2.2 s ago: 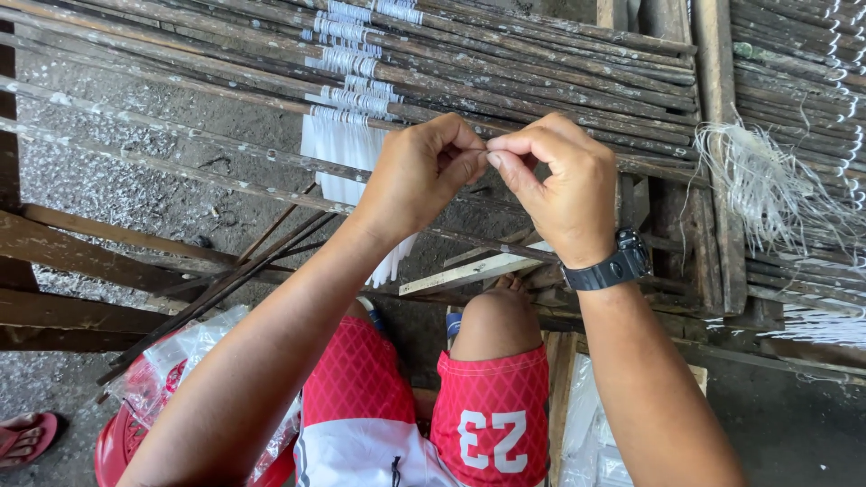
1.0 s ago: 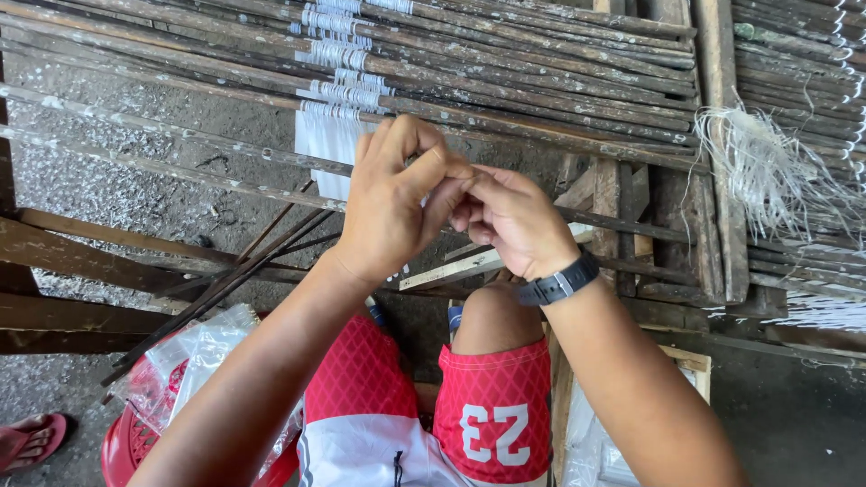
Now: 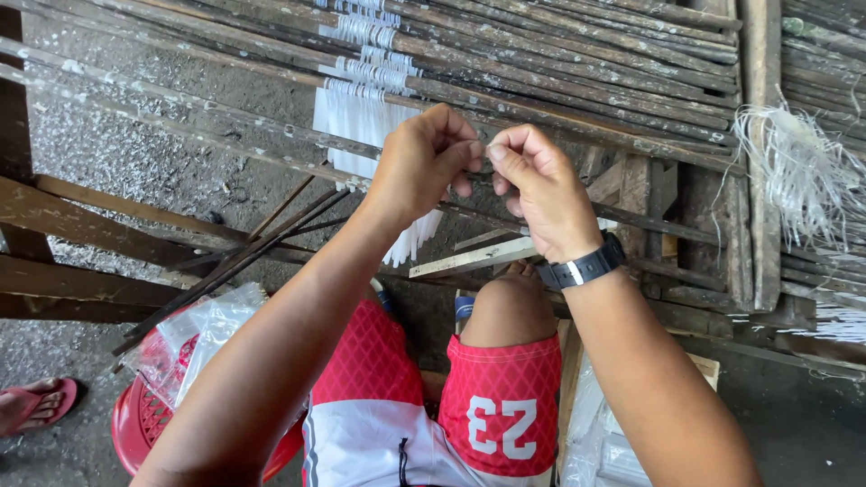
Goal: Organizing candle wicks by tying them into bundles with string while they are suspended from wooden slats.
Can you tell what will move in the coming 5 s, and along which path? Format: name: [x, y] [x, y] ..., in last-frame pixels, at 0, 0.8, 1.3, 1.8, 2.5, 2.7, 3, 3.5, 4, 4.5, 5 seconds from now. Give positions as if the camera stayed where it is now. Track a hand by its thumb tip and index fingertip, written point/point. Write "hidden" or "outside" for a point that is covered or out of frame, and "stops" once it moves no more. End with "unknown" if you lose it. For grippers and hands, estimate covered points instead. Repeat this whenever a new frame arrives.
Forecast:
short thin white string: [484, 152] [484, 144] [484, 153] [480, 147] [483, 145] [482, 145] [485, 148] [485, 153] [503, 150] [528, 156] [522, 156]
left hand: [473, 148]/[476, 146] [475, 149]/[481, 151] [471, 146]/[473, 159] [473, 138]/[475, 150] [474, 143]/[475, 150] [472, 148]/[476, 152] [480, 158]/[485, 145] [456, 170]/[476, 130] [484, 154]/[501, 132] [505, 149]/[509, 150] [507, 166]/[513, 152]
right hand: [493, 148]/[491, 151] [494, 152]/[490, 155] [488, 158]/[483, 156] [481, 159]/[494, 145] [490, 145]/[495, 148] [492, 142]/[493, 148] [495, 143]/[495, 150] [501, 147]/[499, 152] [514, 150]/[510, 153] [556, 152]/[539, 158] [554, 147]/[539, 152]

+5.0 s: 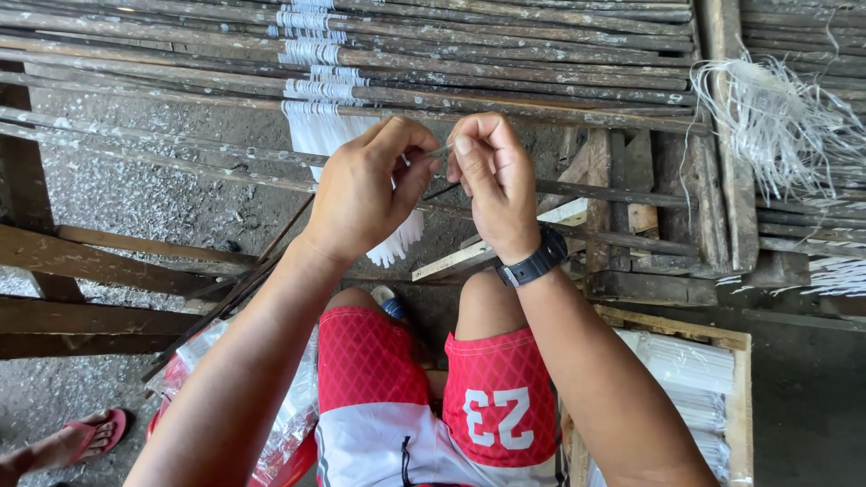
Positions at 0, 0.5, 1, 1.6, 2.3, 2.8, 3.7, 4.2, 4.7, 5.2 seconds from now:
short thin white string: [440, 150] [424, 152] [420, 152] [409, 139] [356, 97] hidden hidden hidden hidden hidden
wooden slat with hanging white candles: [314, 107] [314, 107] [314, 107] [314, 107] [314, 107] [314, 107] [346, 139] [342, 154] [337, 163] [337, 160]
left hand: [428, 161]/[429, 147] [422, 137]/[416, 139] [409, 146]/[415, 138] [399, 110]/[392, 116] [373, 90]/[375, 100] [310, 126]/[283, 92] [303, 136]/[287, 127] [301, 126]/[288, 90] [293, 134]/[295, 138] [270, 136]/[278, 134]
right hand: [467, 137]/[457, 143] [427, 159]/[423, 146] [437, 155]/[437, 152] [430, 163]/[421, 140] [446, 149]/[440, 129] [431, 155]/[427, 138] [391, 178]/[396, 146] [395, 177]/[405, 150] [406, 166]/[401, 156] [471, 169]/[467, 152]

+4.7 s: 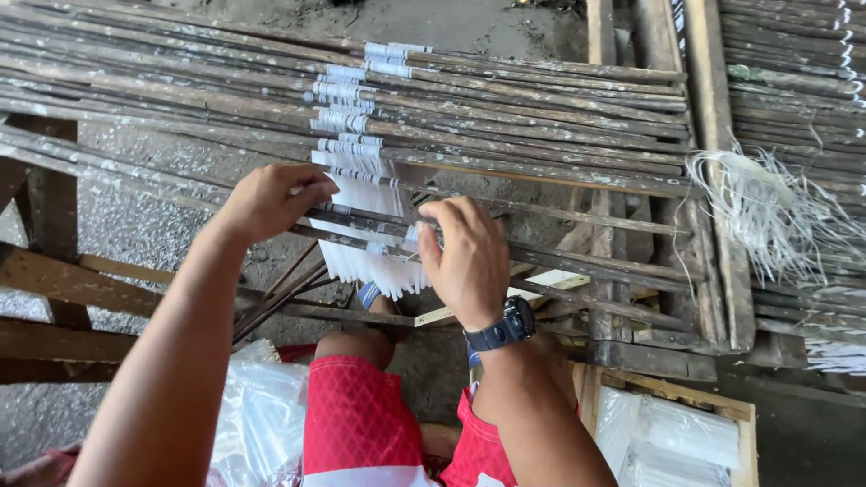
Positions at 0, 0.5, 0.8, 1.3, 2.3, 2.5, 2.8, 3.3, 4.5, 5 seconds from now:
short thin white string: hidden hidden hidden hidden hidden hidden [816, 128] outside [476, 220] [443, 246]
wooden slat with hanging white candles: [363, 214] [364, 210] [371, 209] [400, 207] [386, 209] [386, 210] [386, 210] [393, 206] [349, 207] [349, 207]
left hand: [328, 188]/[329, 190] [308, 188]/[313, 185] [319, 194]/[324, 190] [376, 207]/[381, 192] [361, 204]/[356, 192] [361, 205]/[358, 193] [367, 207]/[361, 196] [373, 206]/[366, 194] [474, 243]/[472, 249] [418, 249]/[424, 250]
right hand: [430, 225]/[426, 214] [489, 231]/[486, 216] [511, 230]/[507, 223] [506, 234]/[507, 217] outside outside/[864, 150] [812, 133]/[828, 147] outside [487, 252]/[476, 241] [470, 244]/[465, 249]

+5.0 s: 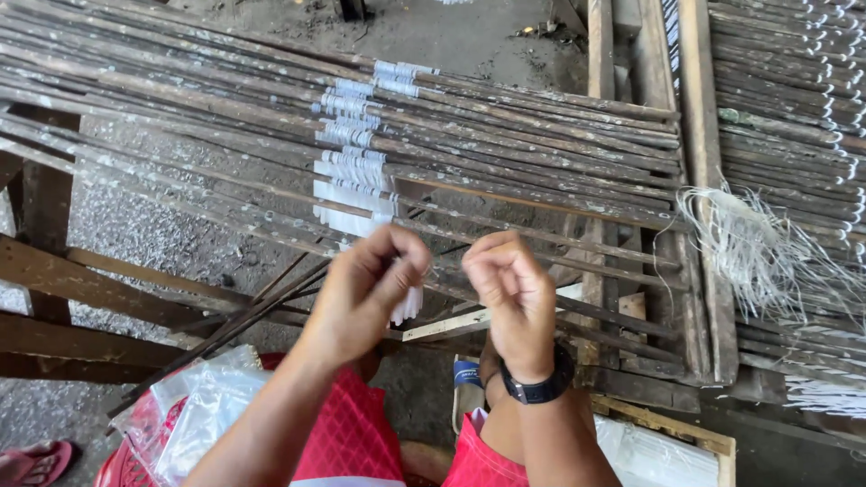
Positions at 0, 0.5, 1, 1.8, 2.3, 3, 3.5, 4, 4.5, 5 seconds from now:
short thin white string: [447, 262] [355, 205] [354, 211] [361, 208] [378, 222] [382, 220] [386, 220] [393, 221] [393, 218] [396, 213]
left hand: [422, 264]/[427, 266] [326, 193]/[328, 191] [326, 203]/[330, 198] [331, 207]/[329, 205] [348, 217]/[348, 218] [358, 221]/[361, 220] [365, 214]/[369, 216] [387, 224]/[383, 224] [384, 216]/[381, 216] [358, 214]/[358, 216]
right hand: [473, 262]/[467, 267] [383, 214]/[380, 213] [366, 218]/[391, 238] [390, 214]/[397, 214] [396, 223]/[401, 226] [396, 225]/[400, 225] [393, 225]/[398, 226] [396, 219]/[394, 221] [401, 248]/[398, 224] [416, 196]/[416, 205]

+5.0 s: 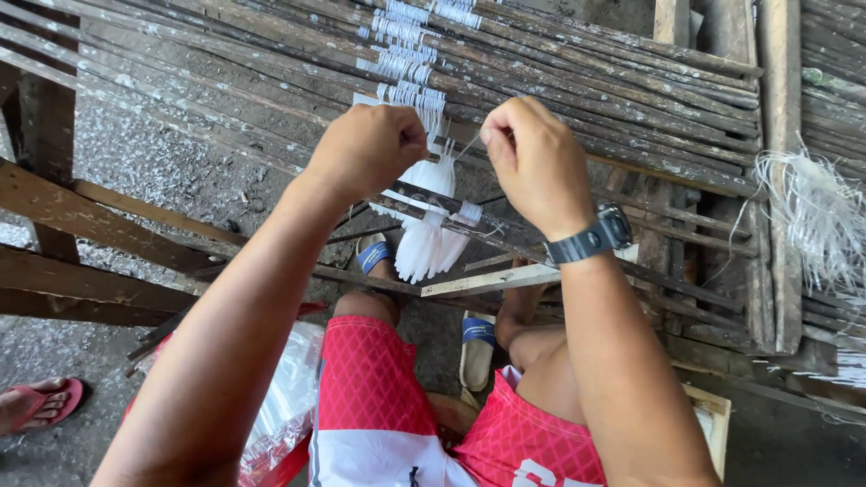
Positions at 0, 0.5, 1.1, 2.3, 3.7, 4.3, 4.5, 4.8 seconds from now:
short thin white string: [464, 149] [483, 148] [490, 136] [487, 125] [523, 110] [520, 121] [523, 120] [535, 114]
left hand: [419, 148]/[416, 151] [426, 137]/[417, 141] [486, 132]/[471, 139] [483, 131]/[478, 128] [516, 133]/[509, 113] [514, 131]/[513, 130] [512, 133]/[511, 133] [527, 128]/[531, 106]
right hand: [493, 129]/[492, 140] [519, 133]/[516, 140] [500, 141]/[491, 125] [499, 120]/[495, 118] [528, 101]/[523, 101] [529, 103]/[523, 104] [532, 102]/[526, 102] [542, 102]/[533, 104]

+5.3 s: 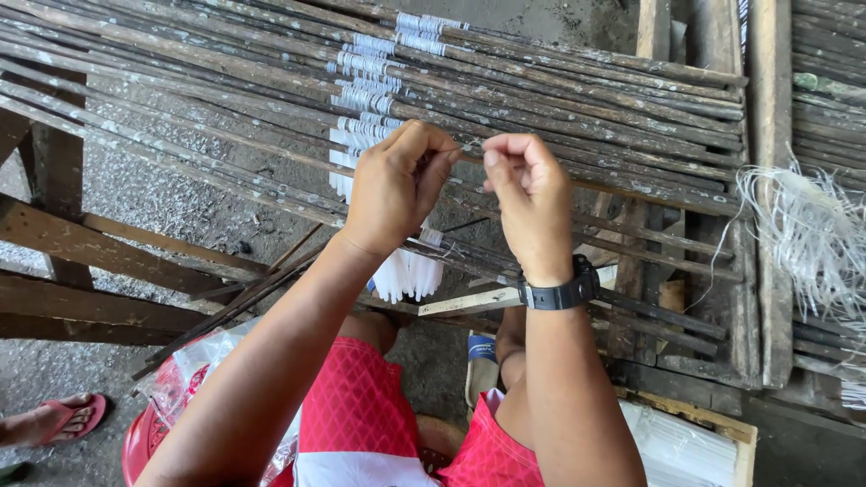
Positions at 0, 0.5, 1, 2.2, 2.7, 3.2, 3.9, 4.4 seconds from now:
short thin white string: [471, 153] [470, 162] [469, 161] [434, 154] [426, 185] [423, 175] [437, 169] [441, 169]
left hand: [452, 148]/[450, 154] [461, 162]/[458, 163] [458, 162]/[457, 167] [423, 160]/[419, 163] [417, 186]/[413, 189] [411, 173]/[412, 175] [429, 169]/[429, 168] [426, 167]/[433, 176]
right hand: [494, 151]/[486, 145] [478, 159]/[477, 158] [489, 152]/[481, 157] [435, 190]/[412, 199] [427, 170]/[431, 180] [436, 173]/[435, 176] [449, 176]/[444, 180] [455, 168]/[449, 175]

